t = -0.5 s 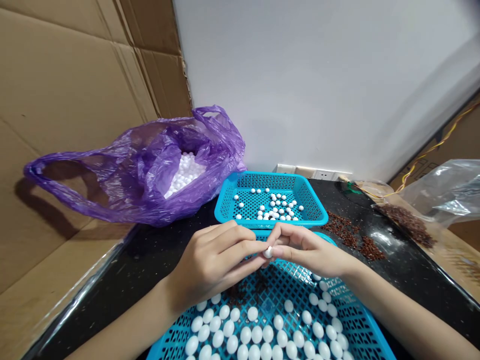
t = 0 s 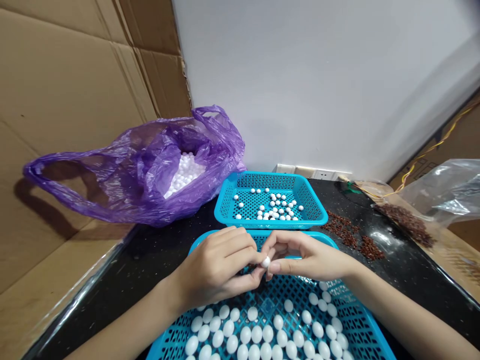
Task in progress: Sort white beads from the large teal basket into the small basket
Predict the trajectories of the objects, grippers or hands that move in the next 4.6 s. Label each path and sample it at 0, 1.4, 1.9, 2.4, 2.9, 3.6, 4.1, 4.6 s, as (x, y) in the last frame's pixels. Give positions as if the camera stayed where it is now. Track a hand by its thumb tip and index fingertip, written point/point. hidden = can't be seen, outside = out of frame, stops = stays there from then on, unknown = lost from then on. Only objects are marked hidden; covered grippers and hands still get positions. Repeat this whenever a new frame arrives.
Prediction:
white bead: (278, 322) (285, 328) (269, 288) (270, 243) (272, 236) (272, 238) (272, 235) (272, 233)
left hand: (262, 265)/(265, 263) (250, 279)/(248, 288) (248, 293)/(254, 303) (258, 267)/(260, 270) (253, 244)/(260, 248) (252, 246)/(263, 245) (259, 250)/(263, 231) (262, 254)/(264, 212)
right hand: (272, 272)/(264, 264) (294, 338)/(281, 317) (279, 295)/(271, 290) (272, 248)/(273, 243) (276, 241)/(277, 233) (278, 246)/(280, 234) (277, 252)/(261, 247) (278, 242)/(276, 234)

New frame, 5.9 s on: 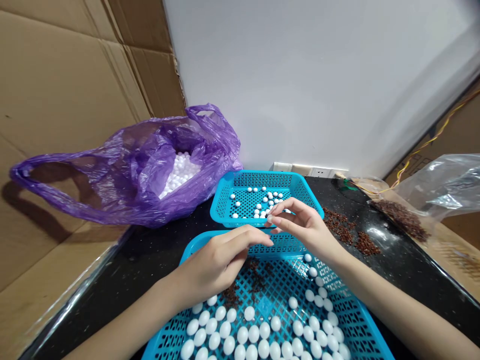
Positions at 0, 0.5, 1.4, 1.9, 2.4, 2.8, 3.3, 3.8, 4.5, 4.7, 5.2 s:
white bead: (271, 217) (262, 241) (255, 259) (255, 261) (257, 261) (262, 245) (271, 228) (270, 232) (264, 241) stops
left hand: (241, 249)/(271, 248) (255, 251)/(264, 224) (253, 250)/(251, 235) (256, 250)/(242, 242) (258, 252)/(254, 240) (245, 222)/(244, 220) (238, 292)/(242, 290) (255, 272)/(258, 278) (257, 238)/(254, 243) stops
right hand: (276, 220)/(279, 217) (266, 249)/(261, 242) (263, 269)/(271, 245) (264, 272)/(273, 246) (263, 273)/(272, 246) (267, 254)/(280, 236) (271, 234)/(287, 222) (273, 241)/(287, 227) (269, 251)/(284, 236) (269, 255)/(284, 239) (269, 256)/(282, 239)

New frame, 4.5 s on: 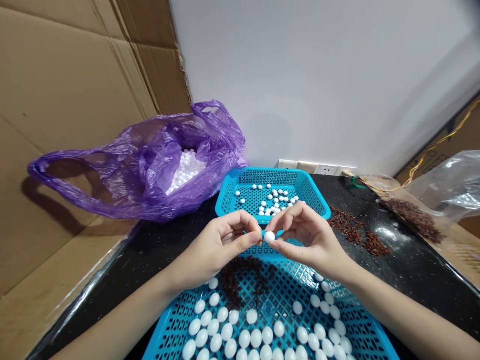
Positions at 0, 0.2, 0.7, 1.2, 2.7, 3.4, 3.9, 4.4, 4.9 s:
white bead: (297, 307) (297, 307) (297, 307) (297, 307) (297, 307) (297, 307) (297, 307) (294, 307) (274, 271)
left hand: (262, 235)/(259, 239) (263, 234)/(260, 239) (263, 233)/(260, 237) (261, 231)/(260, 236) (258, 227)/(256, 228) (252, 223)/(250, 223) (257, 281)/(256, 287) (251, 290)/(256, 294) (255, 274)/(259, 278)
right hand: (274, 248)/(289, 234) (274, 252)/(290, 237) (274, 253)/(288, 236) (274, 250)/(286, 236) (273, 245)/(289, 235) (286, 206)/(284, 188) (285, 300)/(279, 297) (300, 330)/(290, 311) (281, 284)/(273, 278)

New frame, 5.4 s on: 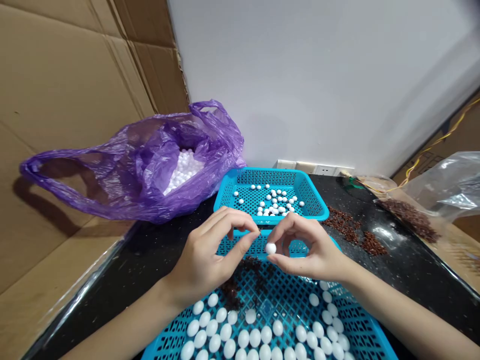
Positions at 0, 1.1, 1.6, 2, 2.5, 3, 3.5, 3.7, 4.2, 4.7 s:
white bead: (271, 249) (268, 261) (267, 263) (267, 262) (275, 238) (278, 227) (277, 223) (278, 223) (277, 223) (277, 212)
left hand: (251, 234)/(253, 237) (258, 258)/(264, 259) (258, 258)/(264, 262) (259, 260)/(265, 264) (252, 244)/(272, 233) (250, 250)/(278, 225) (248, 251)/(279, 221) (247, 252)/(279, 222) (246, 255)/(281, 224) (246, 237)/(263, 233)
right hand: (272, 266)/(274, 249) (273, 279)/(274, 264) (272, 278)/(273, 264) (273, 277)/(272, 262) (277, 250)/(279, 235) (281, 239)/(281, 223) (281, 233)/(282, 220) (281, 232)/(281, 219) (280, 230)/(278, 220) (280, 220)/(280, 211)

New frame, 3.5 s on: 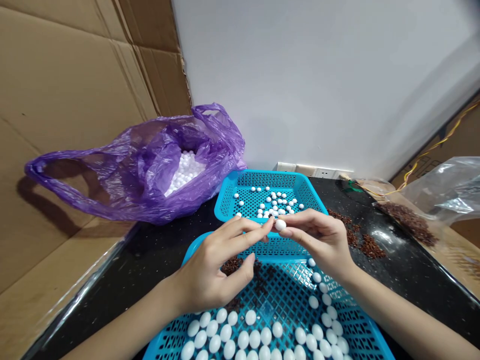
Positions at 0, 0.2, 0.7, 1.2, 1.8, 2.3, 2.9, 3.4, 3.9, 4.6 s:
white bead: (280, 225) (280, 225) (279, 225) (280, 214) hidden hidden hidden hidden hidden hidden
white bead: (277, 330) (277, 330) (277, 330) (277, 330) (277, 330) (277, 330) (270, 266) (267, 243) stops
left hand: (249, 253)/(280, 223) (248, 253)/(281, 224) (247, 256)/(282, 226) (247, 239)/(265, 235) (248, 272)/(255, 277) (253, 280)/(259, 287) (249, 277)/(251, 285) (247, 274)/(250, 280) (248, 268)/(247, 279) (242, 284)/(246, 285)
right hand: (282, 235)/(283, 222) (282, 234)/(282, 221) (281, 232)/(279, 222) (281, 222)/(280, 213) (280, 251)/(269, 256) (289, 340)/(272, 330) (279, 279)/(269, 269) (271, 251)/(269, 244) (270, 246)/(269, 240) (269, 246)/(269, 243)

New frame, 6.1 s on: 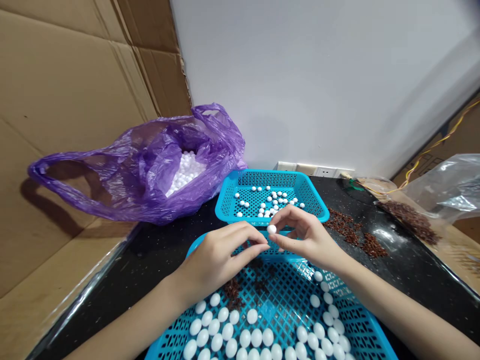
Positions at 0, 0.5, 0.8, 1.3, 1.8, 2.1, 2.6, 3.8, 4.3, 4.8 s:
white bead: (271, 230) (266, 247) (265, 252) (264, 254) (265, 253) (266, 252) (265, 250) (266, 242) stops
left hand: (262, 249)/(265, 249) (260, 240)/(263, 242) (260, 240)/(261, 243) (258, 242)/(260, 245) (258, 242)/(260, 245) (257, 241)/(259, 245) (257, 242)/(260, 246) (261, 246)/(267, 237) (257, 245)/(265, 243) (260, 245)/(263, 231)
right hand: (272, 239)/(273, 230) (269, 258)/(266, 245) (270, 266)/(269, 245) (270, 267)/(269, 238) (272, 268)/(267, 235) (272, 268)/(269, 239) (272, 263)/(272, 240) (275, 252)/(286, 241) stops

